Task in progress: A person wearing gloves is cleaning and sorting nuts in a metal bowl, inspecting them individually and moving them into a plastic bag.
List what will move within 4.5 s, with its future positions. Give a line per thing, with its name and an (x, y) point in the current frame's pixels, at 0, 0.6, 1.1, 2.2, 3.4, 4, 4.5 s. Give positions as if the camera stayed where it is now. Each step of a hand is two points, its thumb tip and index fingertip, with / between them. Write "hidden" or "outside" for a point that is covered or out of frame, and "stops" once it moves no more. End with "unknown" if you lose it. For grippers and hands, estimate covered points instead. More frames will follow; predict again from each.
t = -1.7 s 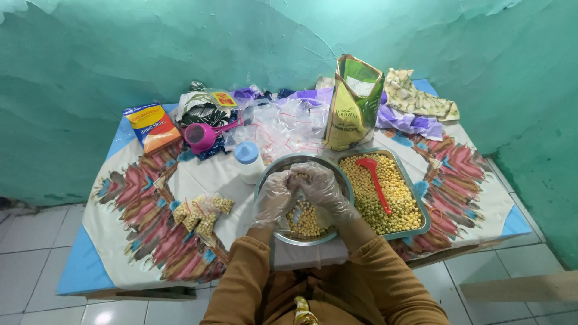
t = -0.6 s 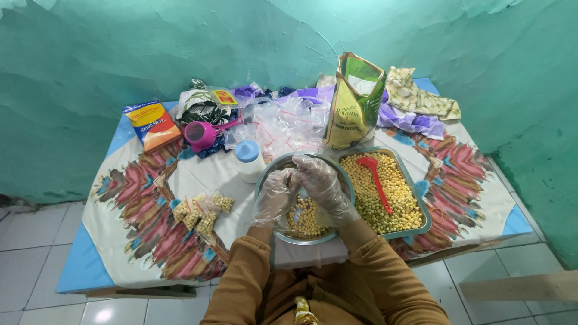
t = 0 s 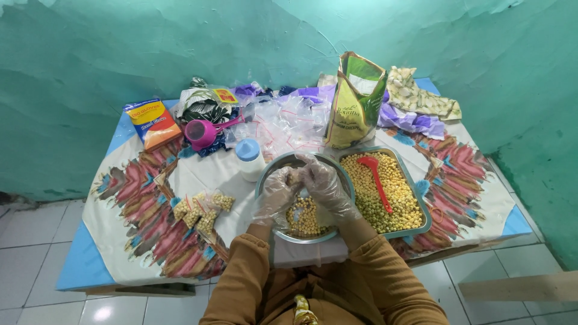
small clear zip bag of nuts: (293, 179) (279, 171) (280, 172) (292, 182) (288, 179) (280, 171) (276, 167)
left hand: (303, 168)/(302, 168) (297, 164)/(288, 167) (301, 162)/(297, 166) (301, 180)/(298, 184) (297, 180)/(291, 175) (291, 163)/(284, 166) (268, 162)/(282, 163)
right hand: (302, 172)/(298, 162) (288, 197)/(288, 188) (290, 223)/(286, 215) (298, 179)/(290, 170) (303, 172)/(300, 170) (288, 198)/(286, 181) (287, 222)/(276, 201)

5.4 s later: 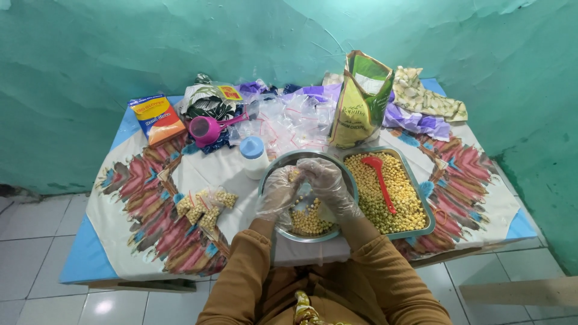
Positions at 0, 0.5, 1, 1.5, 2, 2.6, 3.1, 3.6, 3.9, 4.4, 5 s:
right hand: (304, 169)/(297, 164) (303, 173)/(294, 163) (298, 169)/(295, 158) (302, 170)/(297, 171) (307, 167)/(300, 161) (306, 161)/(304, 157) (301, 166)/(301, 158) (298, 158)/(302, 160) (300, 165)/(302, 165) (299, 161)/(301, 162) (302, 168)/(301, 167)

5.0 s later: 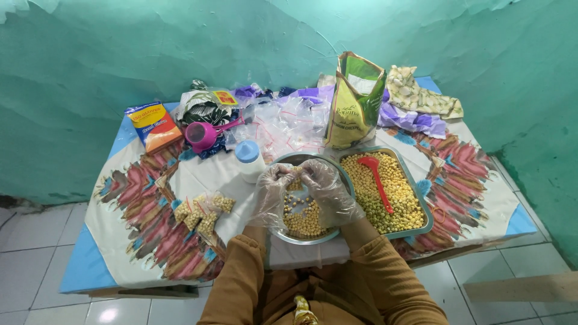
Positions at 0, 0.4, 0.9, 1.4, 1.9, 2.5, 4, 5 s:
small clear zip bag of nuts: (294, 181) (296, 182) (295, 185) (297, 185) (299, 184) (297, 186) (297, 182) (283, 191)
left hand: (299, 171)/(295, 171) (301, 176)/(299, 172) (296, 177)/(295, 174) (298, 176)/(296, 173) (298, 173)/(296, 170) (298, 174)/(297, 172) (299, 171)/(297, 170) (281, 175)/(282, 179)
right hand: (298, 173)/(298, 171) (301, 173)/(299, 169) (297, 178)/(297, 178) (298, 172)/(297, 174) (301, 173)/(301, 173) (299, 171)/(297, 172) (299, 172)/(299, 169) (278, 179)/(282, 177)

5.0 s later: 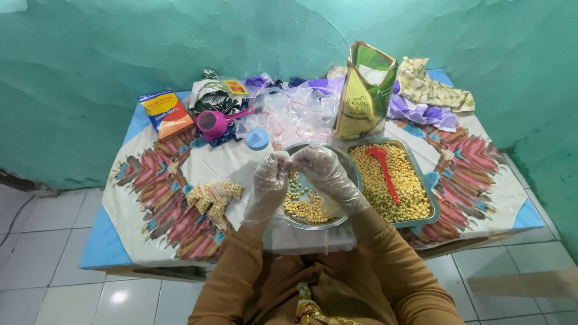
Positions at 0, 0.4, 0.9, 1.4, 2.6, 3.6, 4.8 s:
small clear zip bag of nuts: (292, 175) (242, 185) (194, 186) (195, 192) (203, 180) stops
small clear zip bag: hidden hidden hidden hidden hidden (311, 109) (302, 160)
left hand: (291, 160)/(292, 164) (241, 178)/(237, 177) (187, 176)/(187, 173) (195, 187)/(199, 184) (310, 142)/(314, 140) (310, 113)/(306, 101) (305, 172)/(305, 157)
right hand: (288, 163)/(291, 161) (245, 175)/(246, 173) (198, 174)/(200, 173) (201, 187)/(202, 183) (291, 145)/(291, 145) (316, 109)/(315, 104) (302, 156)/(300, 150)

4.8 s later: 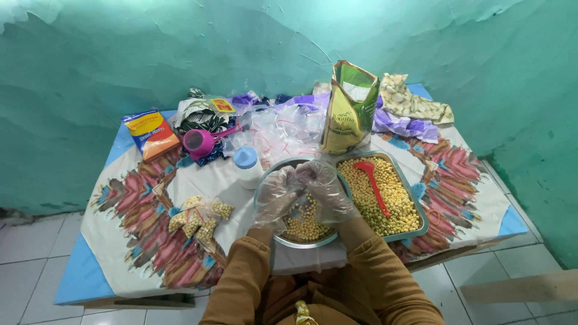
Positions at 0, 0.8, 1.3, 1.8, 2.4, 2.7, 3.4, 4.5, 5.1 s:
left hand: (298, 190)/(297, 174) (298, 189)/(292, 173) (301, 186)/(292, 168) (312, 179)/(305, 169) (302, 175)/(291, 178) (301, 174)/(296, 183) (297, 178)/(293, 188) (292, 178)/(291, 166) (301, 193)/(300, 181)

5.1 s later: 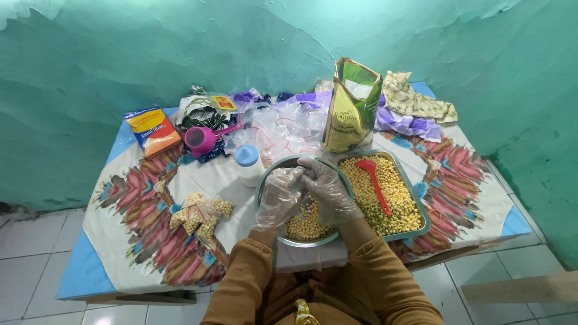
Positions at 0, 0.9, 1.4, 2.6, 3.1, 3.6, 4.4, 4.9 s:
small clear zip bag: (297, 178) (295, 182) (290, 189) (297, 191) (280, 183) (281, 183) (298, 190) (297, 190)
left hand: (302, 191)/(300, 179) (307, 177)/(301, 170) (279, 193)/(300, 193) (285, 190)/(302, 187) (294, 177)/(287, 175) (296, 180)/(289, 174) (318, 193)/(309, 188) (317, 189)/(308, 183)
right hand: (294, 179)/(292, 163) (303, 192)/(310, 187) (303, 211)/(299, 211) (301, 184)/(292, 176) (294, 235)/(288, 212) (297, 228)/(298, 219) (306, 189)/(296, 186) (306, 174)/(291, 175)

